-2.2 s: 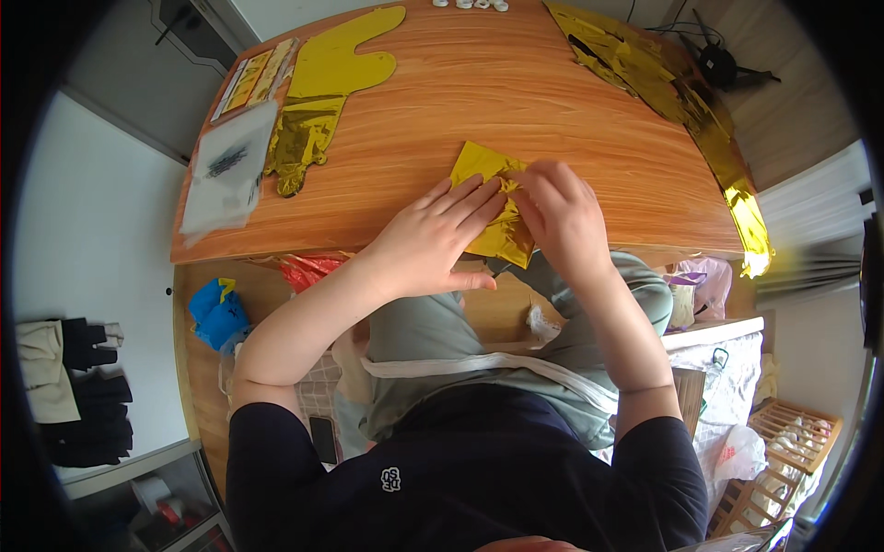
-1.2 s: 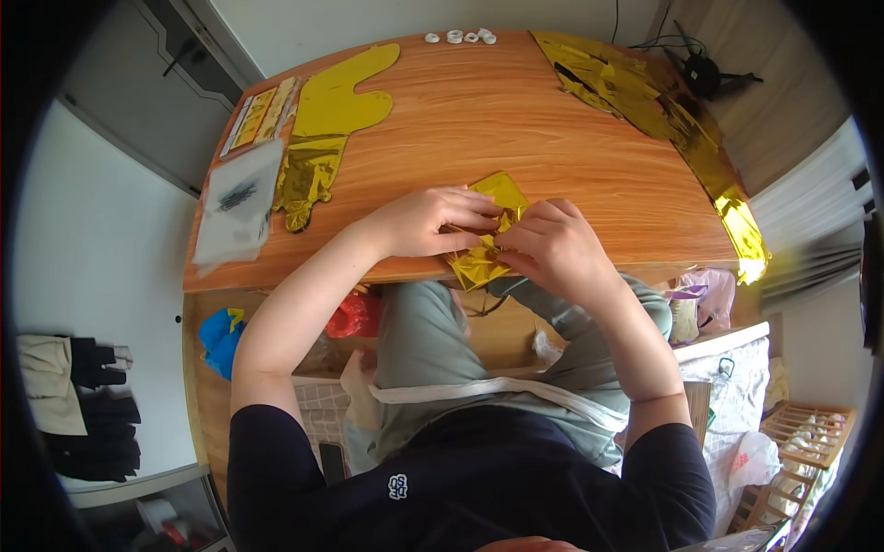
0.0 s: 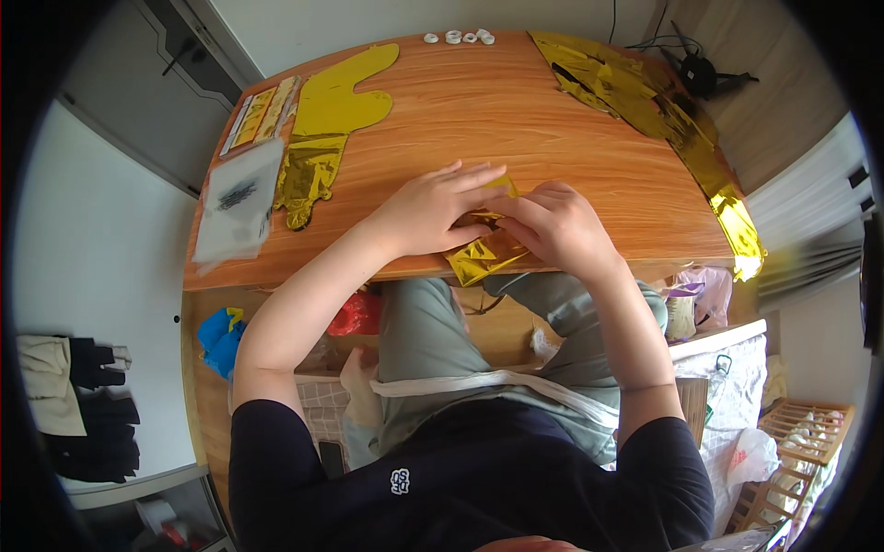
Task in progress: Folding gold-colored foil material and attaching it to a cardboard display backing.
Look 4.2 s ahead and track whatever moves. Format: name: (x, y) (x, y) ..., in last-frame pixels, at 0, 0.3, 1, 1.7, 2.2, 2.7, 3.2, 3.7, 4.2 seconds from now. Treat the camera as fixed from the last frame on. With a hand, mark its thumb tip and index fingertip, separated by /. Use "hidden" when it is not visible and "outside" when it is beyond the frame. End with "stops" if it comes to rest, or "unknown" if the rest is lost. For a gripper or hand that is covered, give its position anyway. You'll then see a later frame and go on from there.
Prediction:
left hand: (479, 226)/(507, 186) (481, 203)/(492, 182) (466, 182)/(456, 204) (482, 218)/(505, 182) (476, 238)/(503, 202) (480, 233)/(521, 206) (498, 258)/(527, 225) (500, 260)/(522, 232) (500, 260)/(519, 234)
right hand: (509, 226)/(498, 208) (517, 216)/(523, 190) (515, 219)/(505, 203) (535, 233)/(542, 202) (541, 235)/(535, 204) (540, 247)/(528, 224) (547, 247)/(553, 217) (558, 243)/(570, 210) (545, 251)/(541, 232)

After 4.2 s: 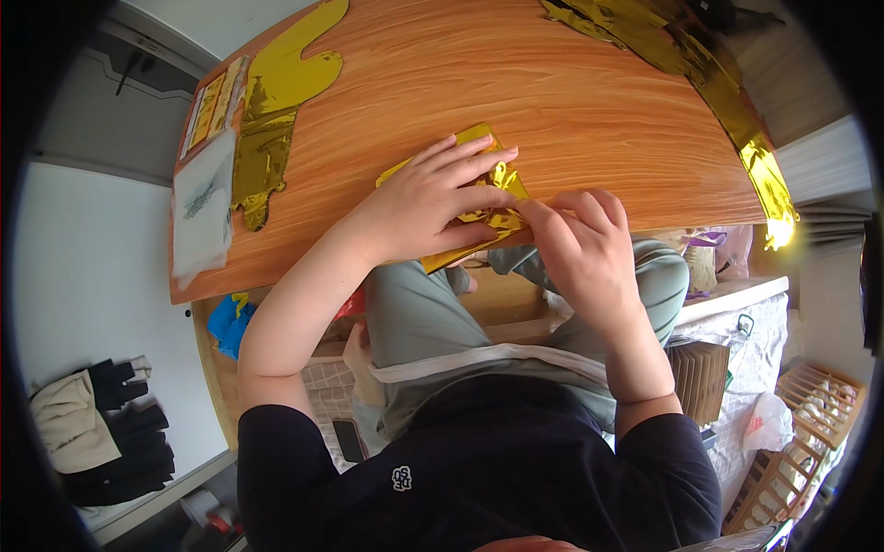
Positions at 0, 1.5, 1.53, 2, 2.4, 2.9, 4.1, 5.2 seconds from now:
folded gold foil balloon: (464, 197) (464, 201) (463, 201) (465, 200) (463, 205) (455, 207) (454, 186) (467, 176)
left hand: (488, 235)/(510, 200) (486, 237)/(513, 210) (486, 236)/(513, 210) (483, 232)/(518, 177) (476, 202)/(510, 180) (455, 149)/(487, 105) (421, 183)/(392, 149) (432, 184)/(429, 132)
right hand: (543, 223)/(534, 202) (562, 240)/(541, 215) (561, 241)/(539, 217) (543, 242)/(535, 222) (527, 221)/(523, 201) (520, 218)/(481, 200) (498, 204)/(456, 177) (498, 135)/(495, 123)

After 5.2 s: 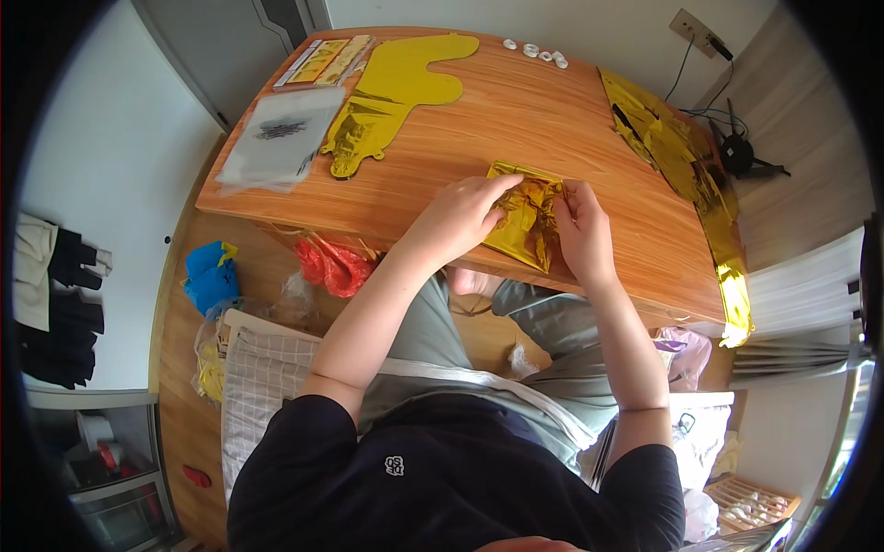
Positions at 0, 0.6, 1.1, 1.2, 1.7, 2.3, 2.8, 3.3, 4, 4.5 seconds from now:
left hand: (500, 213)/(517, 175) (499, 213)/(514, 192) (479, 204)/(469, 186) (469, 212)/(457, 203) (470, 231)/(466, 218) (466, 230)/(459, 218) (470, 222)/(480, 203) (471, 230)/(494, 214) (459, 224)/(456, 214) (463, 221)/(457, 211)
right hand: (558, 199)/(558, 190) (548, 211)/(547, 199) (533, 230)/(526, 215) (534, 230)/(527, 215) (534, 230)/(527, 215) (534, 230)/(526, 215) (533, 226)/(528, 209) (533, 226)/(521, 204) (528, 234)/(512, 214) (528, 234)/(512, 213)

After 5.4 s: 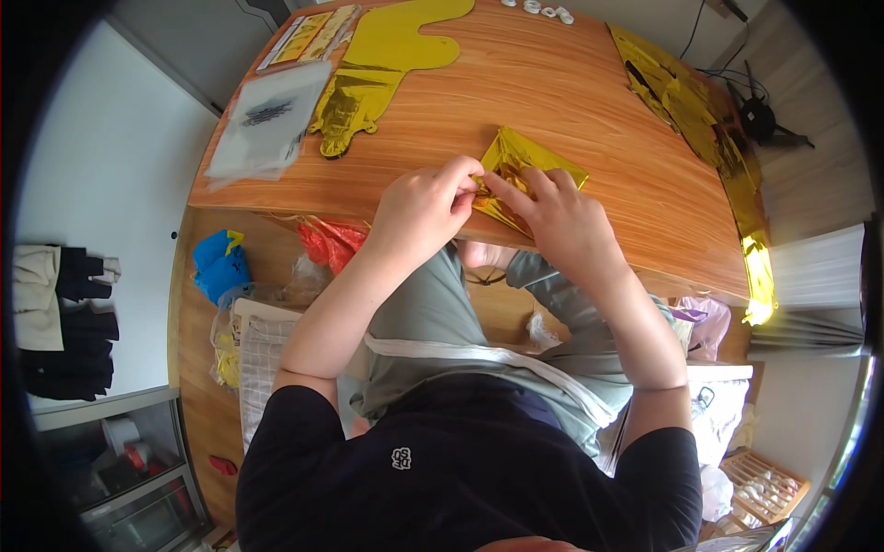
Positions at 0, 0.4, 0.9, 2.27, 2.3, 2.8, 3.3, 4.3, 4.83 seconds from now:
folded gold foil balloon: (526, 179) (522, 179) (521, 178) (523, 178) (523, 178) (524, 179) (522, 178) (534, 213) (533, 213)
left hand: (468, 196)/(472, 173) (461, 222)/(466, 202) (467, 244)/(466, 207) (452, 244)/(467, 207) (452, 244)/(467, 208) (465, 255)/(472, 210) (467, 238)/(475, 197) (344, 41)/(338, 36) (323, 16)/(327, 16)
right hand: (531, 216)/(494, 178) (534, 217)/(486, 180) (537, 216)/(485, 182) (532, 219)/(487, 187) (532, 218)/(487, 187) (531, 219)/(490, 190) (502, 248)/(491, 191) (533, 260)/(503, 228) (533, 260)/(507, 224)

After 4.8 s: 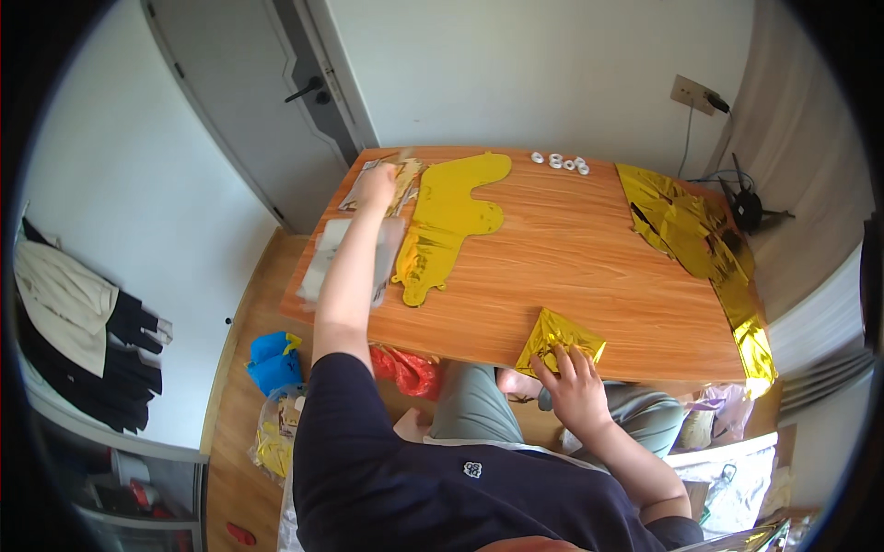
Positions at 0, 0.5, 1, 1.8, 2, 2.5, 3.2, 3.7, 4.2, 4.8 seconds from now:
folded gold foil balloon: (558, 348) (662, 334) (698, 354) (702, 395) (671, 350) (607, 308) (591, 307) (591, 316) stops
cardboard backing card: (373, 184) (534, 265) (583, 318) stops
small white ribbon roll: (584, 170) (584, 170) (584, 170) (606, 217) (597, 295) hidden hidden hidden hidden hidden
left hand: (391, 169)/(393, 167) (490, 251)/(496, 239) (550, 265)/(548, 260) (597, 219)/(598, 214) (582, 297)/(586, 291) (560, 294)/(559, 278) (561, 321)/(573, 285) (564, 330)/(576, 291) (562, 347)/(585, 304) (550, 355)/(569, 282)
right hand: (558, 382)/(539, 357) (673, 351)/(675, 327) (707, 370)/(705, 349) (709, 407)/(709, 385) (682, 362)/(677, 341) (615, 313)/(609, 295) (598, 311)/(605, 301) (590, 316)/(600, 282) (578, 329)/(593, 294) (570, 341)/(593, 296)

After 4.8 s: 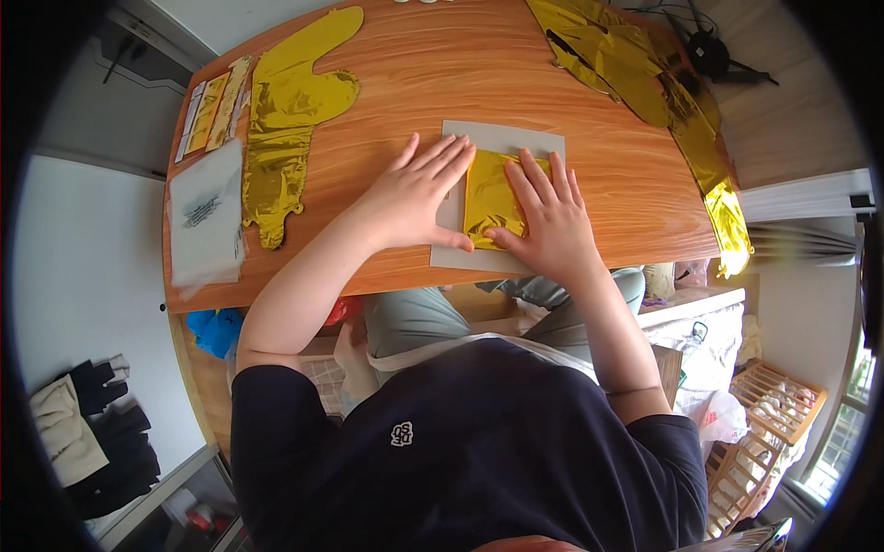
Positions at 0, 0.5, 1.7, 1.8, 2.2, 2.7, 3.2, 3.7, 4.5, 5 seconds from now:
left hand: (466, 250)/(471, 148) (478, 262)/(469, 154) (476, 259)/(506, 196) (473, 262)/(505, 203) (464, 258)/(501, 213) (462, 260)/(485, 217) (459, 249)/(483, 168) (431, 189)/(443, 129) (443, 528)/(411, 484) outside
right hand: (489, 227)/(511, 162) (483, 245)/(508, 173) (531, 260)/(528, 177) (532, 261)/(528, 178) (543, 269)/(528, 177) (481, 213)/(503, 162) (464, 228)/(500, 157) (435, 224)/(480, 151) (448, 192)/(490, 128) (454, 180)/(495, 114)

